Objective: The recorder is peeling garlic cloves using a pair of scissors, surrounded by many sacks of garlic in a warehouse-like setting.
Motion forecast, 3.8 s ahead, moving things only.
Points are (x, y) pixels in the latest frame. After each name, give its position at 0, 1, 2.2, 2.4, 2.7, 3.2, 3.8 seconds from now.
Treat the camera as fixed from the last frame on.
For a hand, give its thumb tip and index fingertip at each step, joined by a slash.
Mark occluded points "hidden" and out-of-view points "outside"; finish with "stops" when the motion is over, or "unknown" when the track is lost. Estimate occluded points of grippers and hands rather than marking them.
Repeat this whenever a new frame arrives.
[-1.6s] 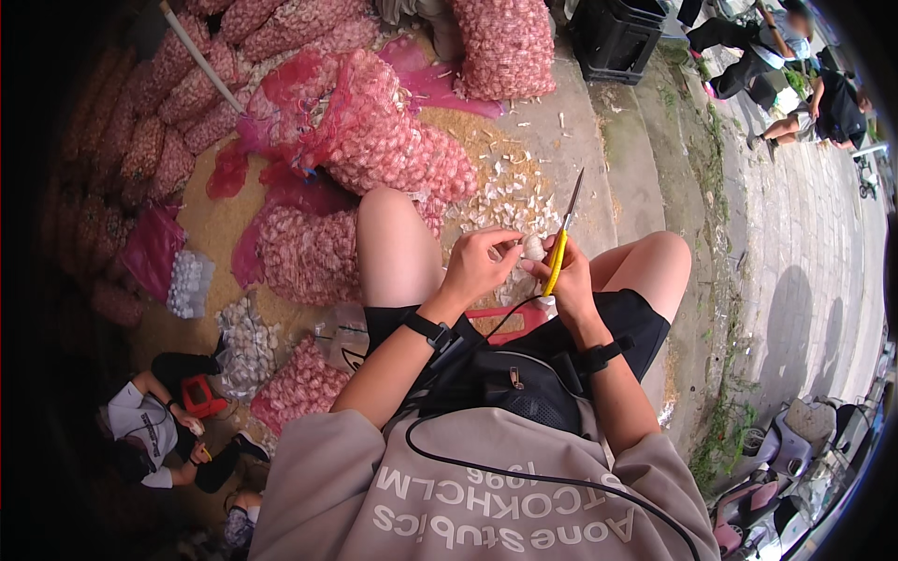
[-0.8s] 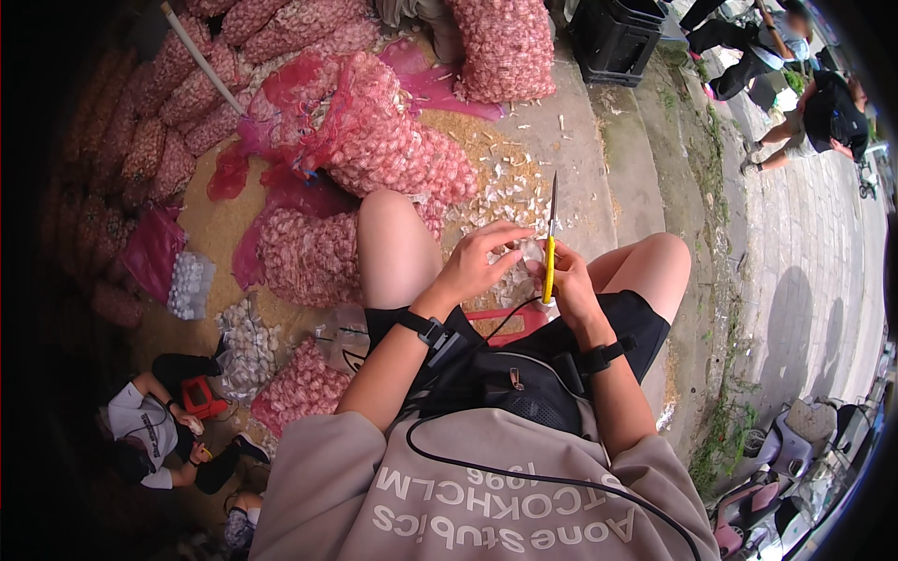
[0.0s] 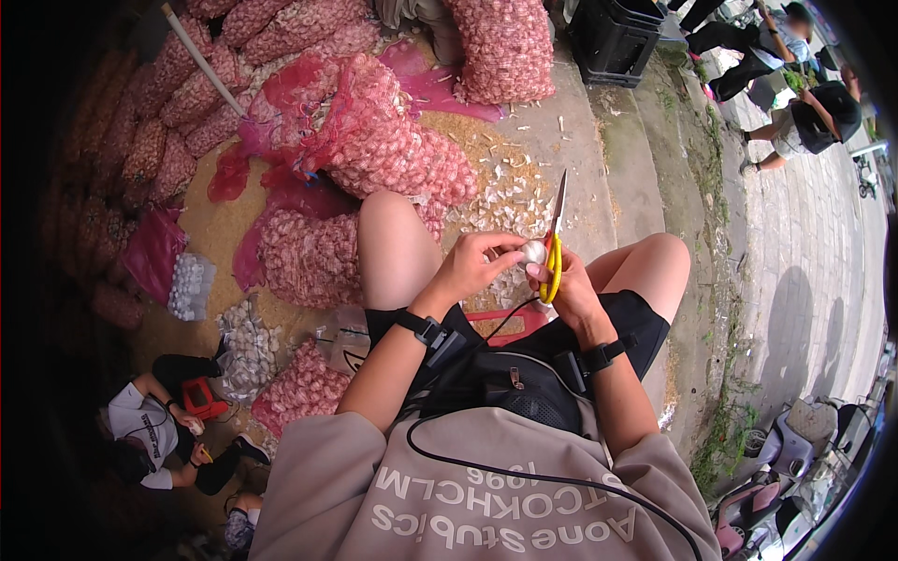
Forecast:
yellow-handled scissors: (554, 240) (537, 249) stops
white garlic bulb: (533, 252) (526, 264) stops
right hand: (529, 263)/(531, 250) (519, 269)/(529, 267) (520, 273)/(524, 264) (515, 275)/(525, 268) (514, 277)/(528, 273) (515, 277)/(526, 276) (516, 275)/(523, 269)

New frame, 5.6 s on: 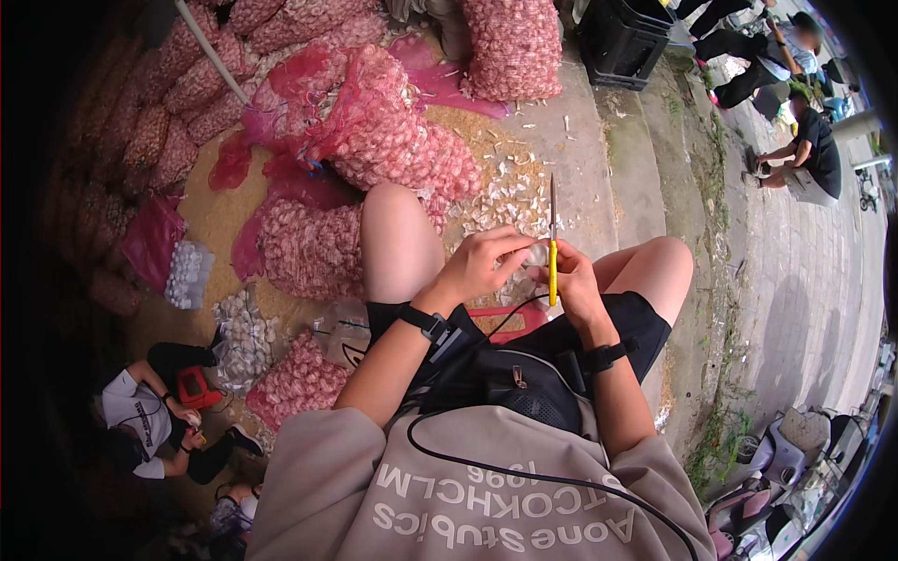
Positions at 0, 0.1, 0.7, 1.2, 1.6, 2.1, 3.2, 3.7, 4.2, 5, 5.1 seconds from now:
left hand: (524, 253)/(532, 241) (523, 253)/(532, 242) (518, 263)/(527, 246) (518, 256)/(524, 247) (518, 253)/(519, 247) (518, 240)/(517, 223) (525, 244)/(527, 240) (534, 266)/(538, 235) (534, 257)/(537, 239) (534, 254)/(537, 243) (535, 256)/(540, 249)
right hand: (532, 272)/(534, 244) (532, 273)/(533, 246) (530, 271)/(533, 249) (530, 271)/(532, 248) (530, 271)/(531, 252) (546, 252)/(539, 241) (544, 257)/(537, 243) (557, 250)/(539, 240) (551, 250)/(542, 247) stops

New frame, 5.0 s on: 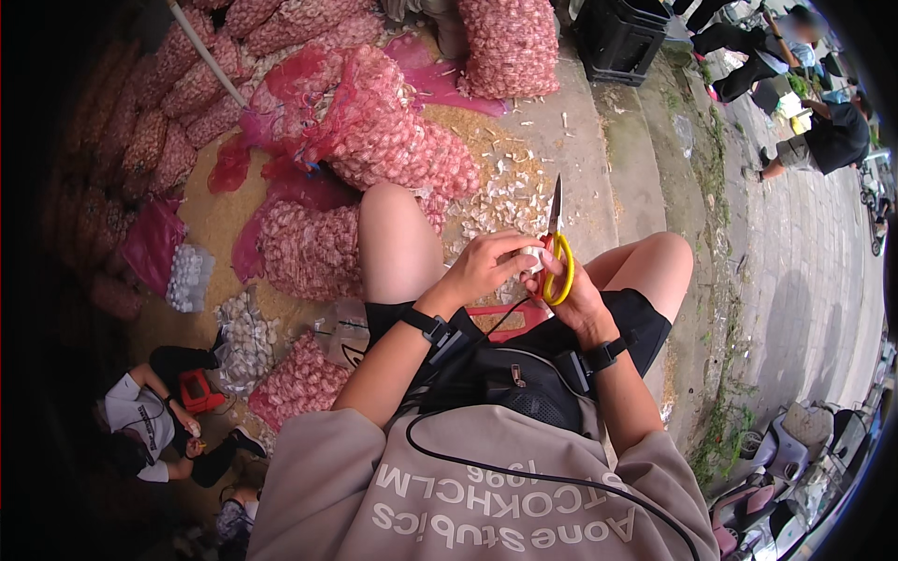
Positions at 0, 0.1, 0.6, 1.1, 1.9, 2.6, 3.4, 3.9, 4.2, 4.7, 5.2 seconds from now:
left hand: (531, 252)/(535, 241) (533, 253)/(538, 247) (524, 242)/(529, 240) (515, 236)/(518, 230) (518, 250)/(520, 246) (520, 255)/(527, 233) (528, 259)/(534, 240) (524, 260)/(532, 242) (522, 263)/(530, 240) (518, 254)/(527, 238) (516, 245)/(522, 237)

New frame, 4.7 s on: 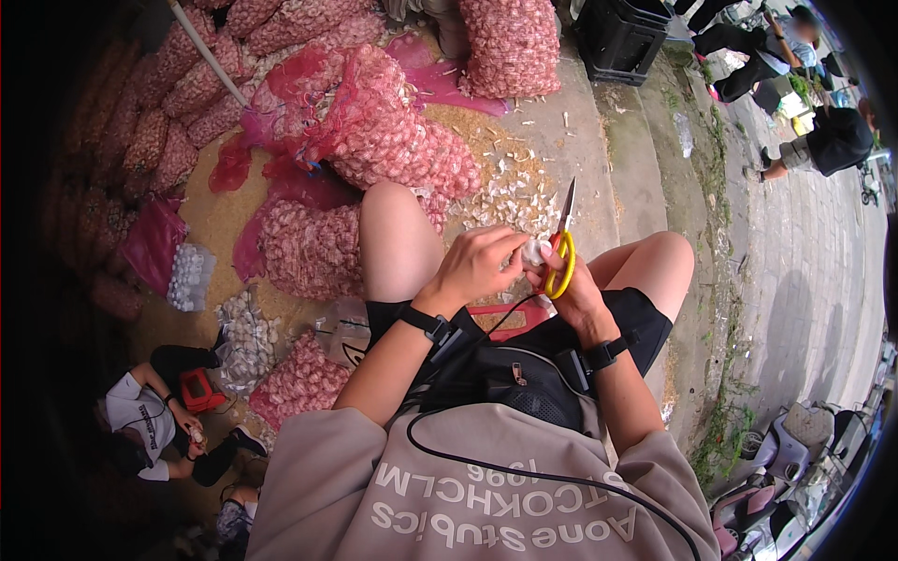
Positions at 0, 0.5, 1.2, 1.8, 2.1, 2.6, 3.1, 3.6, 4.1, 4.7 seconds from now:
yellow-handled scissors: (563, 237) (558, 236) (553, 237) (552, 236) (552, 240) (549, 242) (530, 252) (524, 249) stops
white garlic bulb: (535, 252) (532, 257) (533, 259) (530, 259) (529, 261) (529, 257) (517, 265) (510, 261) stops
left hand: (519, 253)/(528, 237) (517, 244)/(523, 236) (528, 263)/(534, 243) (518, 254)/(523, 243) (515, 249)/(517, 241) (526, 254)/(532, 244) (510, 257)/(513, 251) (507, 255)/(510, 249) stops
right hand: (546, 246)/(538, 241) (542, 254)/(536, 244) (537, 260)/(530, 249) (529, 259)/(536, 252) (529, 261)/(531, 253) (529, 264)/(530, 249) (516, 267)/(521, 259) (510, 263)/(519, 254) (510, 265)/(519, 250) (511, 262)/(522, 245)

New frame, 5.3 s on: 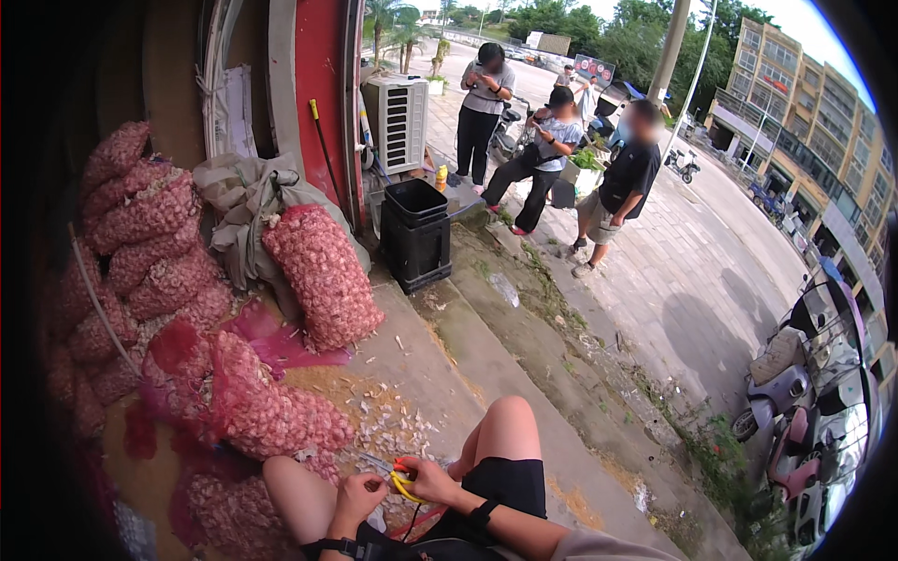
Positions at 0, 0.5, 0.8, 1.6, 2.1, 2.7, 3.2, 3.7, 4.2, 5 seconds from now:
yellow-handled scissors: (396, 475) (397, 471) (397, 475) (405, 465) (416, 446) (409, 454) (415, 452) (420, 448) (419, 455) (417, 445)
white garlic bulb: (393, 485) (392, 480) (390, 486) (398, 477) (401, 465) stops
left hand: (385, 484)/(382, 481) (383, 476)/(383, 474) (384, 483)/(385, 480) (391, 477)/(392, 474) (394, 475)/(387, 458) (398, 482)/(388, 460) (395, 481)/(386, 460) (392, 477)/(385, 466) (398, 475)/(387, 454) (393, 474)/(391, 456)
right hand: (392, 485)/(396, 466) (393, 480)/(395, 466) (392, 487)/(393, 477) (401, 485)/(394, 471) (409, 466)/(399, 456) (405, 472)/(398, 460) (402, 478)/(398, 457) (404, 477)/(404, 458) (405, 477)/(402, 457) (403, 470)/(403, 455)

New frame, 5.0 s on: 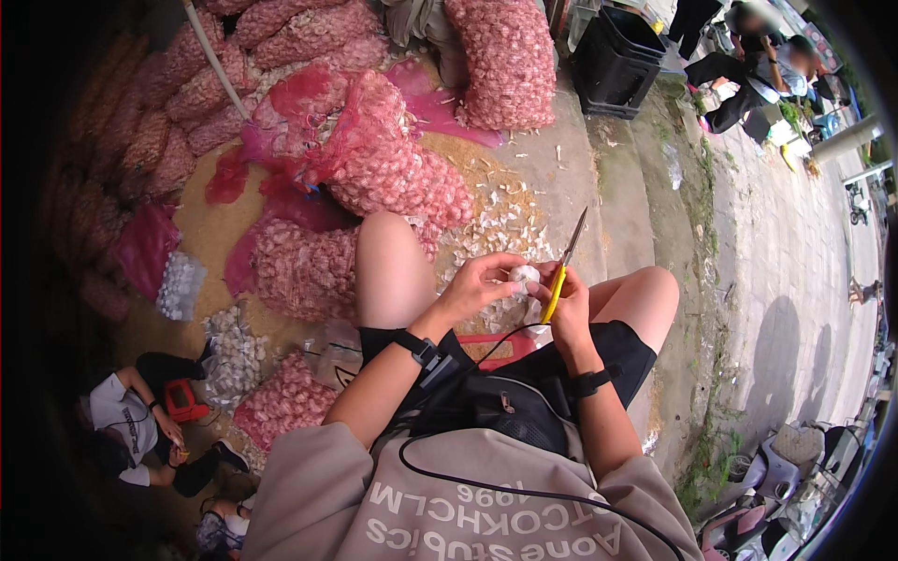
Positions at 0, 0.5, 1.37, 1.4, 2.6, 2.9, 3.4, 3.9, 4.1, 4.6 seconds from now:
white garlic bulb: (525, 278) (474, 231) (302, 366) (303, 366) hidden hidden hidden hidden hidden hidden
garlic bulb with long stem: hidden hidden hidden hidden hidden hidden hidden (331, 147) (291, 146) (357, 134)
left hand: (520, 287)/(526, 265) (470, 236)/(470, 221) (302, 364)/(296, 357) (306, 365)/(299, 358) (329, 154)/(328, 144) (320, 165)/(303, 150) (337, 151)/(337, 133) (332, 151)/(336, 138) (300, 137)/(298, 138) (368, 149)/(364, 126)

